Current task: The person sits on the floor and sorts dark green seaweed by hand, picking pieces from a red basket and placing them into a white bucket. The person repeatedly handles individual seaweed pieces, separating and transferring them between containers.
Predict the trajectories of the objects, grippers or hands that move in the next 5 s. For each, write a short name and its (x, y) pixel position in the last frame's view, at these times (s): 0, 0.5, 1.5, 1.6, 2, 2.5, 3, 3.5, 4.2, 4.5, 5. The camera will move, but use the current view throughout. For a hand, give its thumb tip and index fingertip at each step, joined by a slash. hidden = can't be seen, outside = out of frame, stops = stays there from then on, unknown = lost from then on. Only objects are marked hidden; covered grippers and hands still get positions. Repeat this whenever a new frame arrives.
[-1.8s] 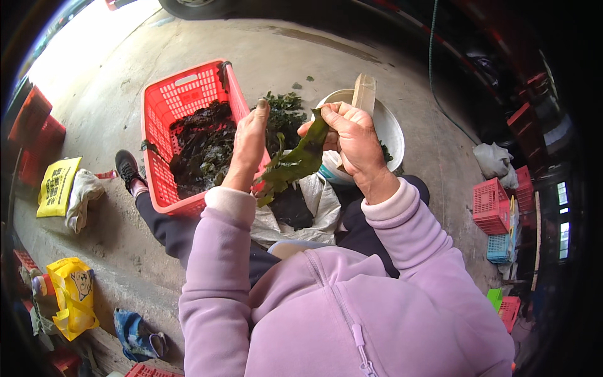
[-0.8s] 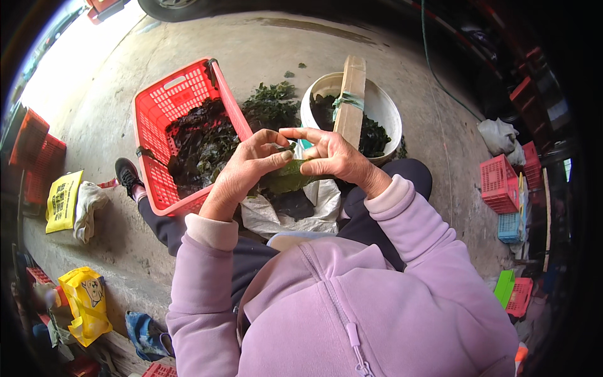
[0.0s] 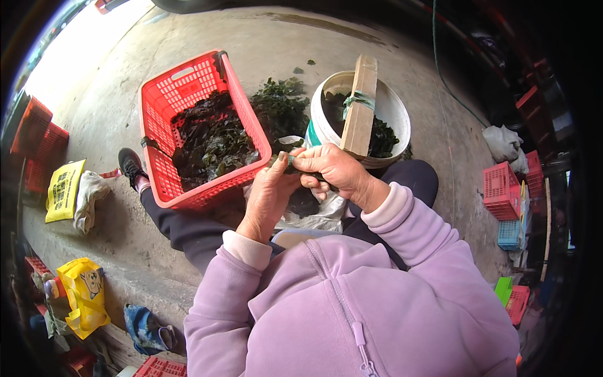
olive-green seaweed strip: (292, 164) (311, 165) (321, 172) (319, 170) (328, 174) (325, 172) (317, 175) (328, 159) (329, 154) (336, 137) (354, 122)
left hand: (277, 153)/(306, 161) (303, 157)/(304, 156) (312, 174)/(315, 160) (312, 170)/(310, 158) (323, 170)/(313, 158) (318, 175)/(317, 163) (311, 177)/(307, 184) (305, 150)/(298, 139) (264, 107)/(256, 129) (327, 128)/(311, 103) (335, 118)/(334, 114)
right hand: (296, 159)/(295, 172) (334, 151)/(332, 153) (324, 160)/(319, 171) (322, 162)/(321, 174) (331, 162)/(328, 169) (328, 164)/(324, 175) (322, 177)/(323, 182) (340, 161)/(344, 170) (339, 159)/(335, 159) (344, 143)/(340, 149) (371, 125)/(370, 129)

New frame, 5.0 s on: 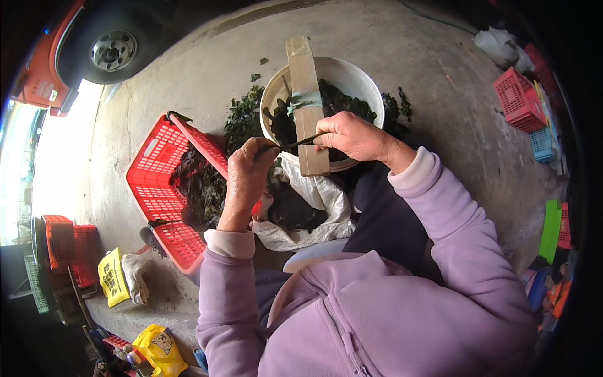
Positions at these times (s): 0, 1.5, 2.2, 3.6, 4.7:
olive-green seaweed strip: (296, 144) (190, 113) hidden hidden hidden
long dark green seaweed strip: hidden hidden hidden (196, 191) (179, 192)
left hand: (274, 151)/(273, 146) (200, 134)/(192, 127) (211, 214)/(208, 218) (202, 194)/(198, 200) (179, 209)/(174, 201)
right hand: (314, 138)/(319, 141) (405, 60)/(396, 55) (298, 140)/(288, 139) (294, 225)/(294, 226) (185, 197)/(183, 187)

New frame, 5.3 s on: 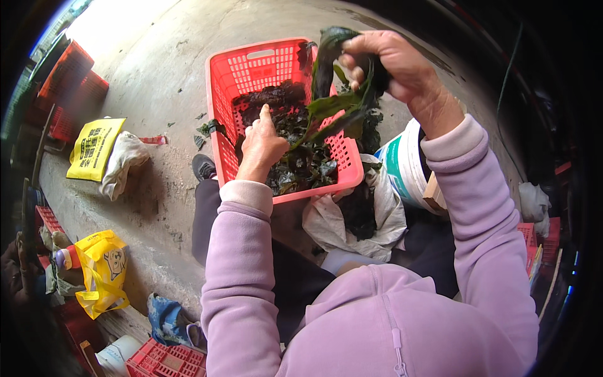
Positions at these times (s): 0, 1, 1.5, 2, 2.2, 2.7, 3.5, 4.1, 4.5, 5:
long dark green seaweed strip: (347, 94) (335, 150) (357, 158) (330, 159) (337, 154) (344, 177) (342, 174) (340, 161) (346, 173) (361, 173)
left hand: (280, 136)/(262, 108) (333, 149)/(345, 152) (332, 147)/(354, 170) (293, 142)/(303, 140) (305, 149)/(323, 154) (315, 144)/(330, 141) (318, 142)/(333, 148) (288, 140)/(311, 143) (310, 140)/(343, 142) (346, 150)/(350, 140)
right hand: (345, 43)/(342, 53) (348, 151)/(348, 159) (364, 161)/(363, 169) (371, 172)/(370, 176) (385, 146)/(376, 154) (354, 189)/(350, 185) (355, 188)/(357, 193) (388, 126)/(381, 139) (355, 164)/(353, 164) (381, 197)/(376, 193)

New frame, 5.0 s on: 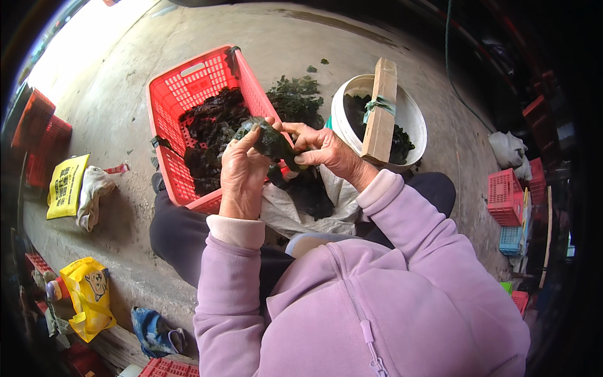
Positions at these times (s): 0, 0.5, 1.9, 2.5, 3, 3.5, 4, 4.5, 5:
long dark green seaweed strip: (274, 143) (284, 149) (253, 135) (276, 140) (280, 103) (278, 102) (329, 146) (346, 166) (358, 178)
left hand: (253, 126)/(260, 118) (255, 145)/(264, 154) (249, 131)/(250, 140) (273, 147)/(273, 148) (240, 153)/(223, 147) (258, 115)/(322, 111) (293, 126)/(303, 129) (349, 174)/(351, 171) (340, 177)/(356, 163)
right hand: (299, 160)/(294, 159) (296, 140)/(291, 131) (277, 114)/(272, 123) (274, 134)/(277, 134) (298, 54)/(305, 64) (297, 78)/(293, 82) (358, 143)/(351, 142) (350, 149)/(343, 148) (359, 167)/(354, 166)

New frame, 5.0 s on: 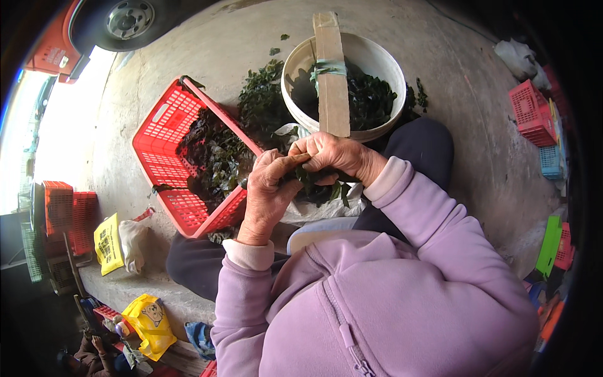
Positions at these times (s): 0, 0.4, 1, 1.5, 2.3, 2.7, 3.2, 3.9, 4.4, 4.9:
long dark green seaweed strip: (305, 175) (284, 165) (286, 166) (286, 164) (311, 141) (317, 94) (323, 68) (373, 41) (317, 83) (273, 96)
left hand: (290, 179)/(298, 160) (285, 169)/(278, 163) (279, 172)/(275, 164) (272, 168)/(270, 168) (298, 144)/(283, 110) (292, 99)/(293, 103) (300, 84)/(291, 85) (358, 81)/(362, 78) (300, 105)/(300, 105) (247, 97)/(255, 91)
right hand: (298, 166)/(297, 165) (284, 165)/(290, 169) (294, 156)/(302, 170) (300, 169)/(299, 163) (330, 134)/(322, 131) (337, 91)/(345, 98) (332, 64)/(338, 73) (373, 42)/(364, 58) (306, 91)/(310, 106) (311, 98)/(294, 109)

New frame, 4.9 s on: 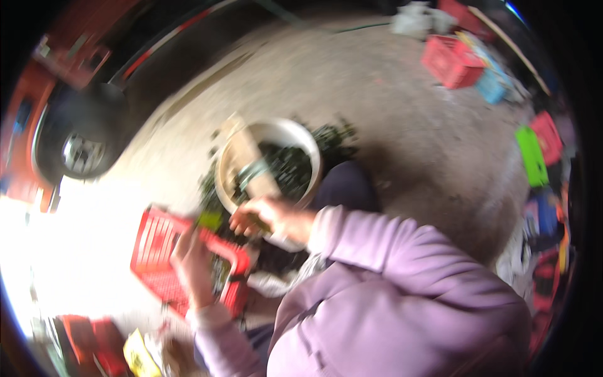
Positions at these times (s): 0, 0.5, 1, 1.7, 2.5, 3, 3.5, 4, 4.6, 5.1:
long dark green seaweed strip: (213, 221) (242, 221) (203, 251) (209, 236) (241, 245) (244, 250) (239, 255) (245, 265) (239, 248) (245, 214)
left hand: (195, 233)/(199, 225) (248, 240)/(246, 242) (202, 256)/(203, 251) (219, 261)/(211, 262) (235, 249)/(239, 248) (242, 257)/(237, 252) (243, 254)/(238, 254) (239, 261)/(233, 257) (226, 254)/(222, 247) (237, 224)/(239, 222)
right hand: (241, 206)/(234, 219) (235, 209)/(228, 217) (199, 201)/(221, 192) (204, 214)/(203, 227) (235, 235)/(234, 236) (236, 244)/(238, 245) (238, 252)/(244, 253) (248, 253)/(255, 258) (252, 239)/(256, 238) (255, 205)/(262, 208)

